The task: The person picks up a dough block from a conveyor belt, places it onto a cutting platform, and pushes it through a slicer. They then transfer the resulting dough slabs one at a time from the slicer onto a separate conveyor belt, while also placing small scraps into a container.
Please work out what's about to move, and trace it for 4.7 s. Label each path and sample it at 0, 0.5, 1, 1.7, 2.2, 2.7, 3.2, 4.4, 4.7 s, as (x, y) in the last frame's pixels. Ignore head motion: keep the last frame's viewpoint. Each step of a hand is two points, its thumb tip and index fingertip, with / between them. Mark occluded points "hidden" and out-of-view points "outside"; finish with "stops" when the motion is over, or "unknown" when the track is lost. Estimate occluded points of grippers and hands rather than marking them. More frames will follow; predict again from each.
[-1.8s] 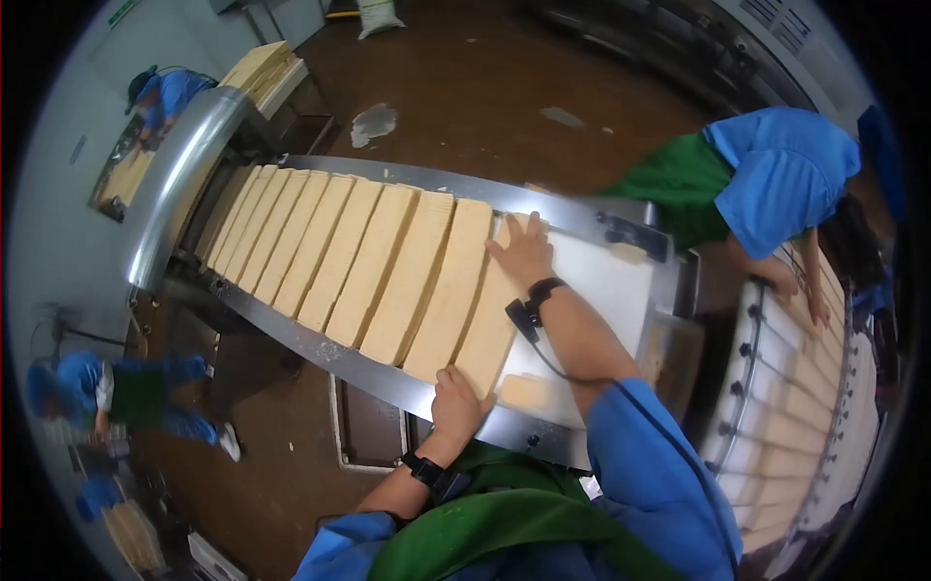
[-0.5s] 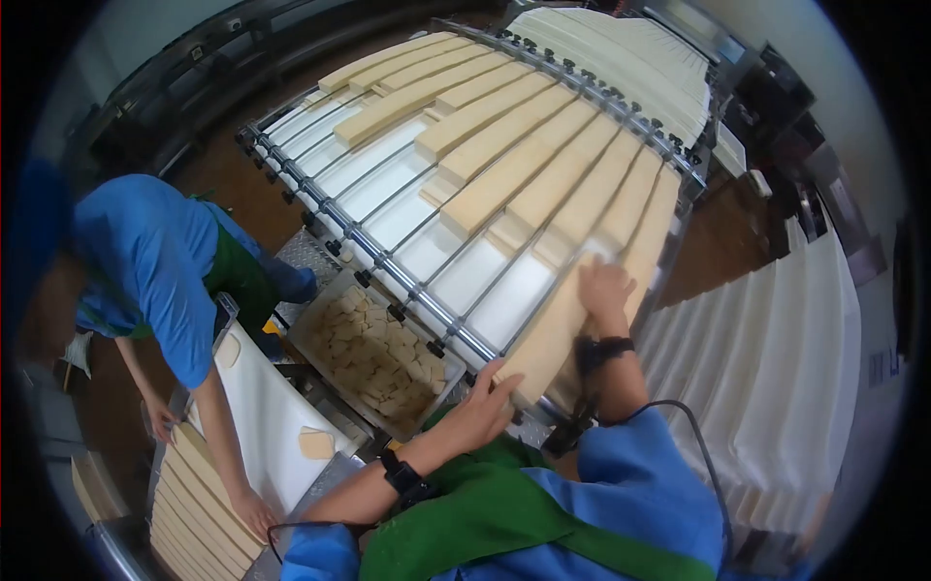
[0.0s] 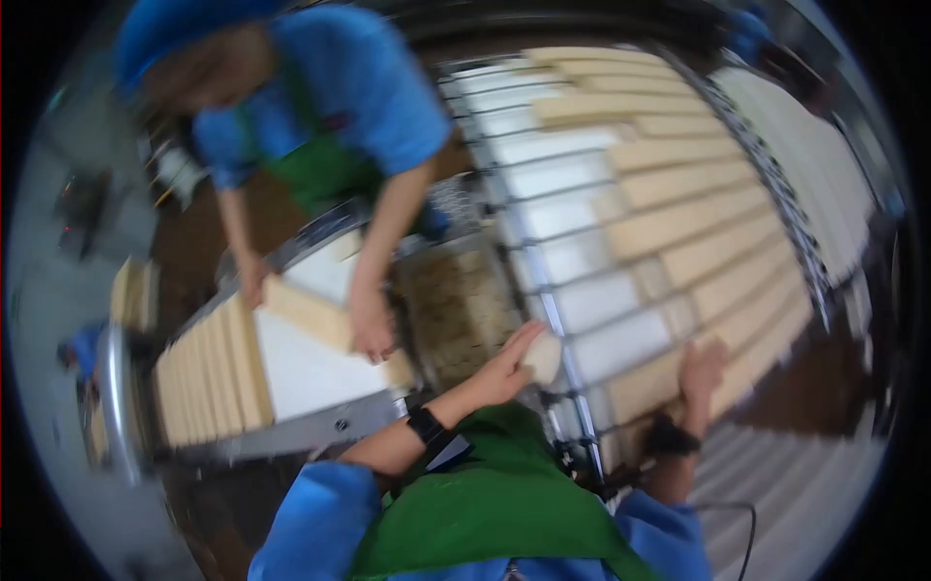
long beige dough slab: (247, 363) (247, 363) (248, 356) (264, 355) (380, 338) (571, 368) (615, 351) (658, 344) (656, 343)
small dough scrap: hidden hidden hidden hidden hidden (466, 409) (522, 391) (398, 396) (394, 400)
left hand: (532, 371)/(545, 325) (324, 365)/(296, 353) (273, 407)/(243, 411) (281, 409)/(252, 399) (332, 388)/(307, 348) (469, 433)/(482, 386) (528, 413)/(542, 366) (403, 390)/(406, 385) (396, 394)/(402, 389)
right hand: (690, 346)/(719, 340) (532, 301)/(542, 273) (303, 325)/(301, 304) (248, 312)/(261, 279) (424, 297)/(480, 286) (663, 313)/(673, 323) (684, 315)/(702, 308) (551, 391)/(553, 379) (551, 390)/(552, 378)

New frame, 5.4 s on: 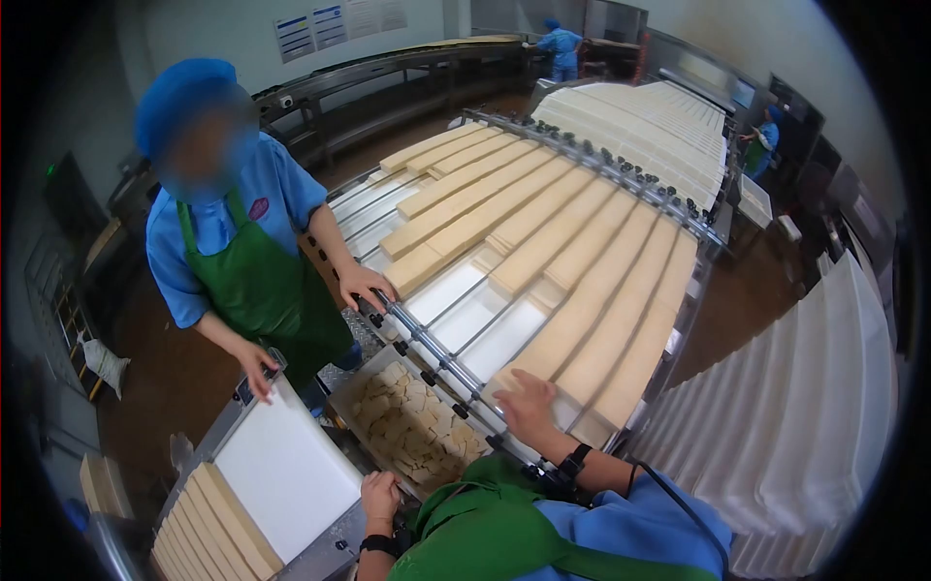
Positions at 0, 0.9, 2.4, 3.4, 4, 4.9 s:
long beige dough slab: (228, 529) (228, 529) (230, 522) (241, 523) (299, 468) (465, 371)
left hand: (392, 482)/(395, 483) (399, 476)/(390, 487) (262, 561)/(245, 576) (264, 559)/(241, 567) (293, 526)/(265, 514) (423, 427)/(407, 390)
right hand: (502, 406)/(497, 397) (505, 405)/(496, 400) (344, 467)/(334, 462) (195, 498)/(193, 474) (279, 430)/(301, 404) (519, 299)/(534, 296)

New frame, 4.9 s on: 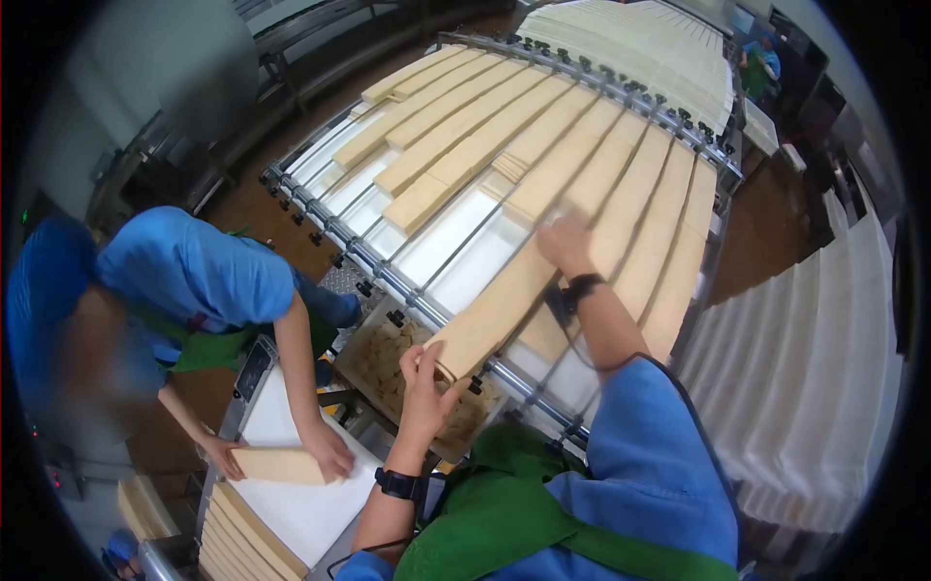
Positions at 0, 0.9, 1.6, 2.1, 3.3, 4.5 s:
long beige dough slab: (495, 308) (511, 291) hidden hidden hidden hidden
long beige dough slab: (259, 530) (259, 530) (273, 514) (285, 519) (391, 295) (456, 239)
small dough scrap: (441, 373) (422, 369) hidden hidden hidden hidden
left hand: (462, 381)/(441, 342) (420, 397)/(399, 363) (306, 560)/(288, 575) (306, 558)/(286, 570) (341, 381)/(298, 352) (398, 292)/(383, 262)
right hand: (545, 225)/(560, 221) (508, 263)/(537, 230) (290, 465)/(275, 448) (224, 511)/(212, 489) (418, 220)/(459, 211) (467, 193)/(494, 169)

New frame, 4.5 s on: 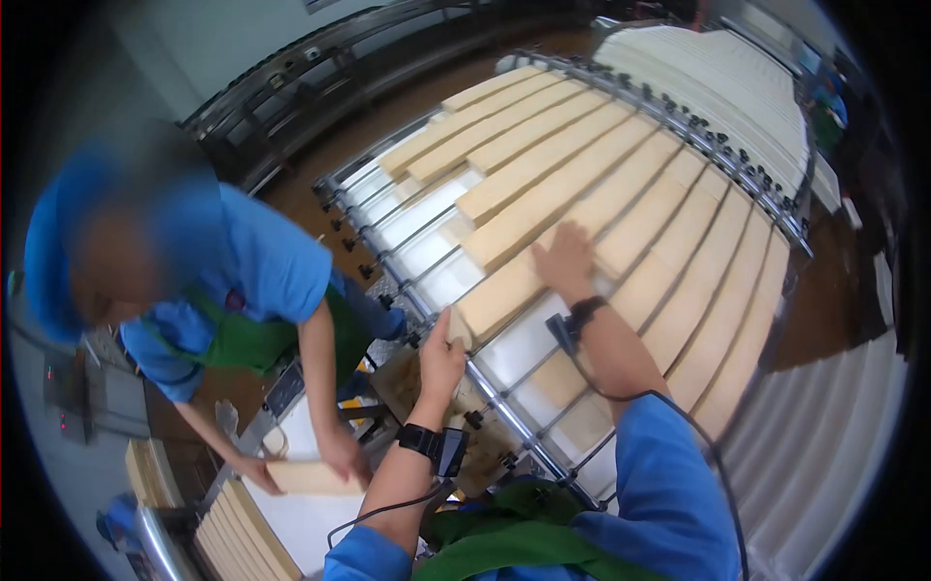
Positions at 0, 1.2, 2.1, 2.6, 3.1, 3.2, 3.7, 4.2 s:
long beige dough slab: (259, 532) (266, 517) (295, 508) (363, 477) (474, 382) (490, 368) (530, 338) (553, 327)
small dough scrap: hidden hidden hidden hidden (391, 456) (419, 439) (435, 424) hidden
left hand: (457, 339)/(445, 307) (286, 562)/(271, 571) (303, 565)/(280, 559) (343, 546)/(308, 527) (408, 471)/(389, 438) (426, 451)/(417, 418) (427, 439)/(422, 405) (367, 524)/(345, 506)
right hand: (536, 245)/(566, 222) (290, 498)/(283, 485) (250, 494)/(247, 465) (341, 456)/(369, 433) (533, 331)/(562, 326) (547, 321)/(581, 303) (465, 386)/(493, 344) (465, 376)/(486, 339)

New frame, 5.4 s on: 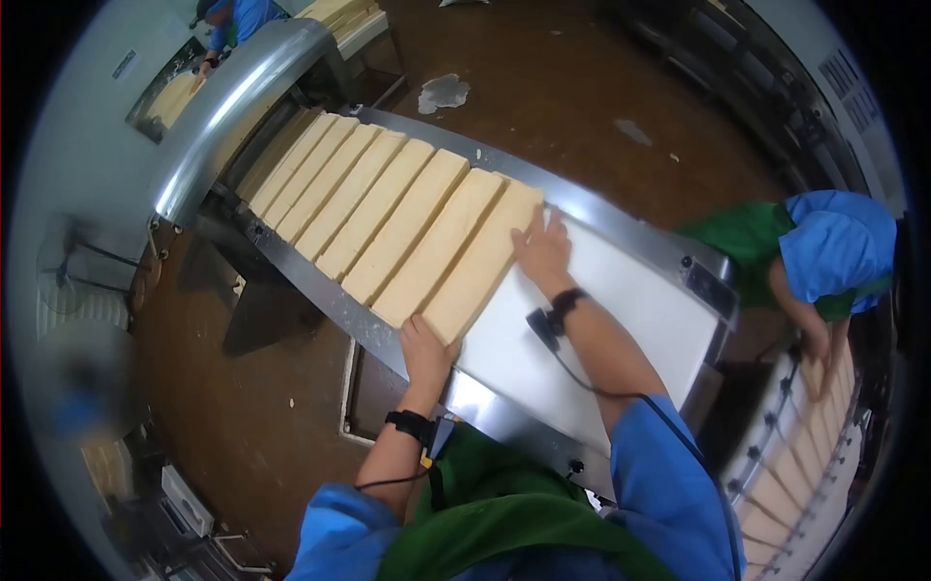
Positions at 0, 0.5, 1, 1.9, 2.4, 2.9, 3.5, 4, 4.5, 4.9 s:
long beige dough slab: (484, 261) (544, 309) (679, 459) outside outside outside outside outside stops
left hand: (457, 341)/(423, 319) (502, 366)/(477, 332) (621, 472)/(656, 436) outside outside outside (634, 564)/(650, 554) (631, 549)/(615, 550) (628, 549)/(615, 550) (633, 556)/(644, 552)
right hand: (514, 233)/(539, 208) (583, 261)/(621, 241) (731, 465)/(742, 487) outside outside outside stops

